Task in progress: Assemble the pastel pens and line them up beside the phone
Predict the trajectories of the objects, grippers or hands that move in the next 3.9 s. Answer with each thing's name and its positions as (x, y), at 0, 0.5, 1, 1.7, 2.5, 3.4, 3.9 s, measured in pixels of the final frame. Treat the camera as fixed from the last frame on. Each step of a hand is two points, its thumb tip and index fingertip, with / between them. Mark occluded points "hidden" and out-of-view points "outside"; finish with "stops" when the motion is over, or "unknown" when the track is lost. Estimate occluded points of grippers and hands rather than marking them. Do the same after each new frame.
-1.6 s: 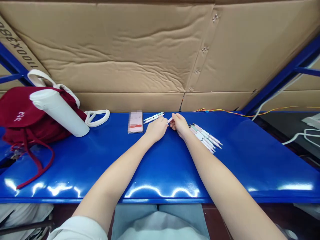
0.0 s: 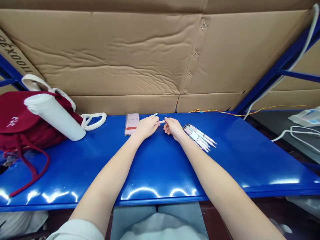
pink pen: (158, 123) (159, 124) (159, 124) (150, 134) (148, 136) (148, 136) (144, 136)
left hand: (158, 124)/(158, 122) (160, 125)/(159, 126) (158, 124)/(156, 124) (154, 138)/(154, 138) (153, 139)/(153, 139) (152, 139)/(152, 138) (151, 139)/(149, 134)
right hand: (164, 116)/(166, 122) (165, 117)/(168, 123) (162, 122)/(163, 124) (161, 134)/(162, 138) (162, 139)/(161, 136) (163, 138)/(162, 138) (162, 139)/(160, 140)

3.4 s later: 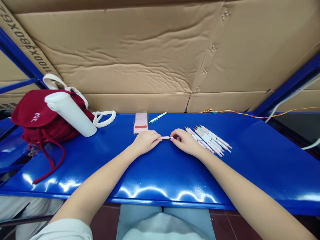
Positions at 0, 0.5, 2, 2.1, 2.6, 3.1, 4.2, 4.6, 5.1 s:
right hand: (173, 139)/(171, 139) (171, 140)/(169, 140) (171, 136)/(168, 137) (173, 135)/(171, 136) (173, 136)/(170, 137) (171, 138)/(166, 135) (171, 136)/(172, 134) (169, 139)/(169, 137) (169, 140)/(168, 136)

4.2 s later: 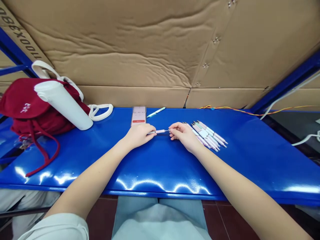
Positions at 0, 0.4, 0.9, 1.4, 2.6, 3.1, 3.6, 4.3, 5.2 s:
pink pen: (155, 132) (156, 133) (156, 133) (156, 135) (157, 134) (177, 144) (184, 141) (194, 136) (194, 136)
light blue and white pen: (157, 112) (157, 112) (157, 112) (157, 112) (157, 112) (157, 112) (158, 112) (157, 136) (155, 137)
left hand: (155, 134)/(155, 132) (155, 134)/(156, 133) (156, 134)/(156, 134) (156, 135)/(156, 135) (157, 135)/(157, 134) (169, 147)/(170, 143) (157, 113)/(154, 113) (154, 137)/(155, 136) (155, 141)/(155, 137)
right hand: (169, 130)/(170, 129) (167, 134)/(167, 132) (167, 134)/(166, 130) (167, 135)/(167, 135) (167, 135)/(167, 135) (178, 121)/(177, 127) (180, 128)/(182, 125) (168, 134)/(169, 140) (164, 138)/(166, 139)

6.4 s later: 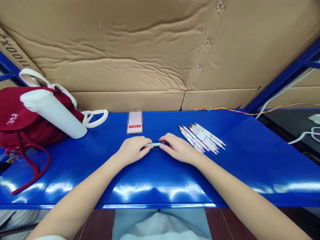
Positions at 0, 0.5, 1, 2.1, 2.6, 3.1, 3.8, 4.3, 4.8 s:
light blue and white pen: (151, 145) (151, 144) (150, 144) (141, 146) (144, 145) (147, 141) (150, 143) (147, 140) (147, 140)
small metal pen tip: hidden hidden (164, 143) (162, 147) (164, 148) (167, 148) (167, 148) (167, 148) (166, 138)
left hand: (151, 146)/(152, 145) (152, 146)/(152, 145) (150, 145)/(150, 144) (158, 148)/(157, 148) (144, 145)/(143, 142) (143, 142)/(141, 143) (146, 145)/(145, 144) (143, 142)/(142, 141) (143, 142)/(143, 142)
right hand: (162, 145)/(160, 144) (163, 145)/(162, 147) (166, 143)/(165, 144) (167, 146)/(163, 147) (162, 150)/(160, 150) (167, 140)/(166, 142) (164, 141)/(161, 142) (171, 144)/(173, 143) (170, 139)/(167, 139)

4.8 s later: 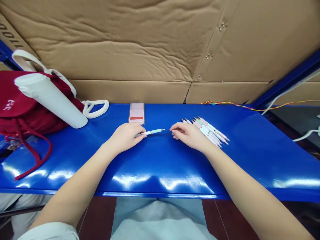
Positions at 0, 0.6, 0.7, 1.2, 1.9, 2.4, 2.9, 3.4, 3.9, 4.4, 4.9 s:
pink pen: (186, 123) (186, 123) (186, 123) (186, 123) (186, 123) (186, 123) (186, 123) (186, 123) (186, 123) (186, 123) (195, 136)
small metal pen tip: (171, 131) (165, 131) (165, 132) (165, 133) hidden hidden hidden hidden hidden hidden hidden
left hand: (145, 135)/(145, 134) (146, 135)/(146, 135) (147, 136)/(147, 135) (148, 136)/(148, 135) (149, 136)/(149, 136) (149, 136)/(149, 134) (149, 136)/(150, 135) (150, 136)/(150, 135) (150, 137)/(150, 135) (151, 138)/(150, 137) (147, 133)/(143, 129)
right hand: (174, 132)/(170, 132) (166, 132)/(167, 129) (166, 133)/(166, 130) (166, 133)/(166, 132) (168, 132)/(168, 136) (167, 133)/(167, 132) (167, 135)/(167, 134) (168, 133)/(169, 139) (167, 134)/(167, 135) (167, 133)/(170, 139) (184, 129)/(188, 128)

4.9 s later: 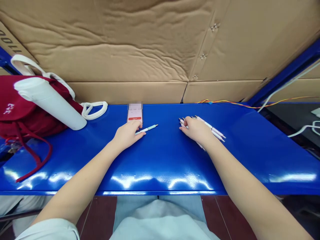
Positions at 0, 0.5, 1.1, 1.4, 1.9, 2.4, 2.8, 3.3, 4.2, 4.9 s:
pink pen: (192, 134) (163, 146) (153, 138) (154, 140) (153, 144) (154, 141) (153, 143) (152, 142) (150, 142) (141, 141)
left hand: (145, 133)/(141, 129) (157, 143)/(156, 135) (151, 140)/(156, 138) (152, 143)/(157, 139) (153, 145)/(155, 144) (153, 142)/(156, 140) (153, 144)/(155, 140) (153, 143)/(153, 142) (151, 143)/(150, 142) (158, 143)/(158, 142)
right hand: (181, 127)/(185, 127) (165, 130)/(167, 125) (167, 135)/(169, 139) (166, 138)/(167, 146) (166, 143)/(169, 150) (165, 139)/(164, 141) (165, 140)/(165, 143) (165, 142)/(163, 140) (168, 140)/(166, 139) (161, 143)/(159, 144)

